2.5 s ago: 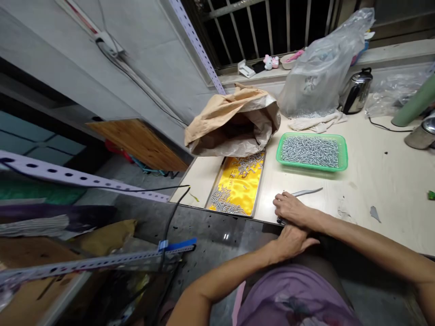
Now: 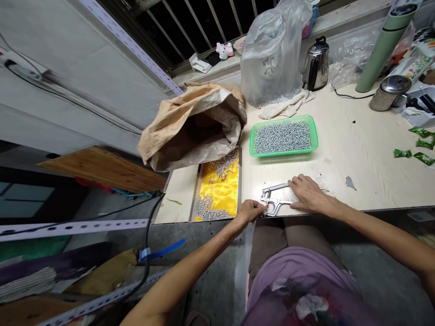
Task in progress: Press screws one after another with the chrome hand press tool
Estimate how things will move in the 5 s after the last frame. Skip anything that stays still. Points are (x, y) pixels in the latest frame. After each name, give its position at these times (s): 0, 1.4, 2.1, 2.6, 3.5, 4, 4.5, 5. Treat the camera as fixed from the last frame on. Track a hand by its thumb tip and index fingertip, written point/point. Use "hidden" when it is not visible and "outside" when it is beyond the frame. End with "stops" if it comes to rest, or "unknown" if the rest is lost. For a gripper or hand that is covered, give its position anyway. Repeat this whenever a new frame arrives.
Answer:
left hand: (267, 206)/(260, 215) (301, 220)/(301, 203) (225, 209)/(228, 208) (223, 195)/(223, 199) (264, 205)/(263, 211) unknown
right hand: (291, 204)/(290, 187) (292, 174)/(292, 176) (253, 195)/(253, 199) (276, 134)/(272, 133) (289, 203)/(288, 205) (287, 204)/(281, 179) (288, 202)/(286, 189) (287, 204)/(285, 191)

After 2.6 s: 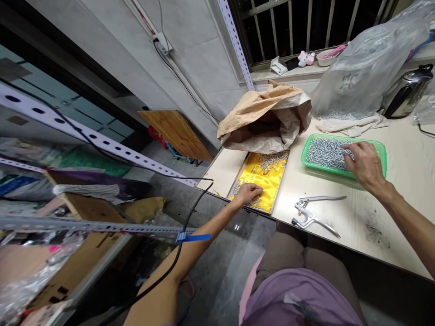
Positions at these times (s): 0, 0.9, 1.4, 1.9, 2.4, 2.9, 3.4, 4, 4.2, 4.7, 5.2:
chrome hand press tool: (308, 212) (308, 214) (310, 214) (309, 214) (321, 217) (318, 211) (312, 205) (306, 206) stops
left hand: (265, 189)/(262, 193) (300, 216)/(295, 221) unknown
right hand: (345, 153)/(338, 150) (329, 226)/(325, 227) (325, 226)/(326, 198) (327, 225)/(329, 211) (325, 226)/(327, 212) (325, 210)/(326, 213) (335, 201)/(332, 200) (291, 210)/(292, 213) (295, 195)/(293, 198) (331, 170)/(326, 164) (334, 193)/(329, 191)

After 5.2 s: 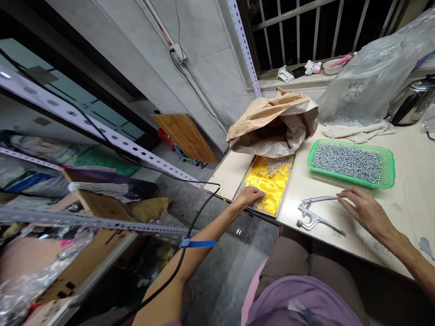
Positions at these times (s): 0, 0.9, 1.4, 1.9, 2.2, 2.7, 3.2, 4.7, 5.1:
chrome hand press tool: (312, 213) (313, 212) (316, 217) (317, 216) (317, 217) (318, 218) (325, 217) (310, 214) (311, 216)
small silver screw: hidden (282, 198) (307, 221) (306, 223) (306, 223) (304, 224) hidden hidden hidden
right hand: (340, 199)/(335, 196) (325, 223)/(323, 224) (332, 225)/(329, 229) (330, 226)/(328, 223) (326, 228)/(327, 198) (327, 229)/(327, 199) (329, 227)/(332, 214) (334, 201)/(332, 201) (300, 221)/(302, 224)

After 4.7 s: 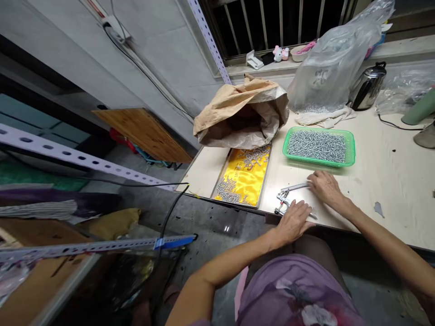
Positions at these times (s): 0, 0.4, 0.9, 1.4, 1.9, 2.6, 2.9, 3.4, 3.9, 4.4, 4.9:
chrome hand press tool: (287, 198) (289, 200) (288, 200) (288, 200) (288, 200) (291, 201) (292, 200) (293, 200) (292, 202) (305, 202) (304, 205)
left hand: (313, 223)/(314, 209) (295, 236)/(299, 227) (243, 195)/(243, 198) (240, 178)/(241, 180) (237, 189)/(238, 193) (285, 205)/(280, 211) (285, 207)/(279, 211) (289, 209)/(279, 211) (285, 204)/(280, 208) (304, 209)/(308, 196) (304, 209)/(303, 206)
right hand: (308, 183)/(307, 183) (279, 206)/(282, 209) (304, 148)/(300, 145) (308, 180)/(306, 179) (308, 199)/(305, 202) (309, 207)/(307, 211) (308, 206)/(306, 210) (306, 211)/(304, 182) (309, 207)/(310, 199) (311, 212)/(313, 197) (313, 209)/(311, 211)

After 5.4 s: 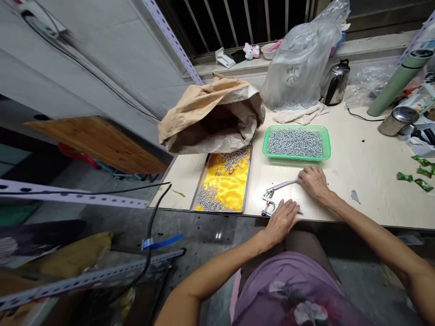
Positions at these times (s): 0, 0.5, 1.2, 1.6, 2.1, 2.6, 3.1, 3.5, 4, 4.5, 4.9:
chrome hand press tool: (275, 197) (273, 199) (273, 200) (273, 200) (274, 200) (276, 201) (276, 200) (276, 201) (276, 201) (277, 202) (287, 202)
small silver screw: hidden hidden hidden hidden (251, 195) (268, 207) (266, 209) (267, 208) (266, 209) hidden hidden
left hand: (297, 219)/(301, 208) (299, 223)/(302, 209) (214, 188)/(216, 192) (213, 184)/(214, 185) (252, 194)/(249, 192) (270, 206)/(265, 209) (270, 209)/(264, 213) (274, 210)/(265, 212) (273, 210)/(265, 213) (272, 204)/(269, 203) (285, 207)/(291, 194)
right hand: (297, 180)/(296, 181) (254, 205)/(256, 208) (285, 170)/(279, 163) (291, 193)/(284, 190) (291, 204)/(286, 201) (292, 206)/(289, 207) (291, 206)/(290, 207) (292, 187)/(289, 183) (289, 210)/(289, 184) (291, 207)/(291, 196) (290, 210)/(291, 197)

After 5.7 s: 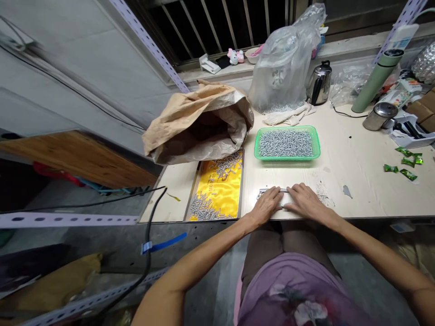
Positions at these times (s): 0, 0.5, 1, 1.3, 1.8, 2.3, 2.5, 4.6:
chrome hand press tool: (281, 198) (270, 191) (270, 192) (270, 191) (271, 191) (275, 194) (277, 196) (276, 201)
small silver screw: hidden hidden hidden hidden hidden (264, 197) (270, 202) (271, 210)
left hand: (281, 205)/(284, 196) (287, 200)/(291, 196) (285, 204)/(290, 200) (237, 191)/(240, 188) (211, 196)/(215, 198) (263, 198)/(262, 200) (273, 199)/(269, 205) (278, 209)/(271, 214)
right hand: (286, 202)/(287, 193) (275, 180)/(275, 182) (253, 190)/(255, 193) (271, 144)/(267, 140) (281, 195)/(281, 197) (294, 195)/(291, 200) (297, 195)/(293, 200) (291, 205)/(280, 176)

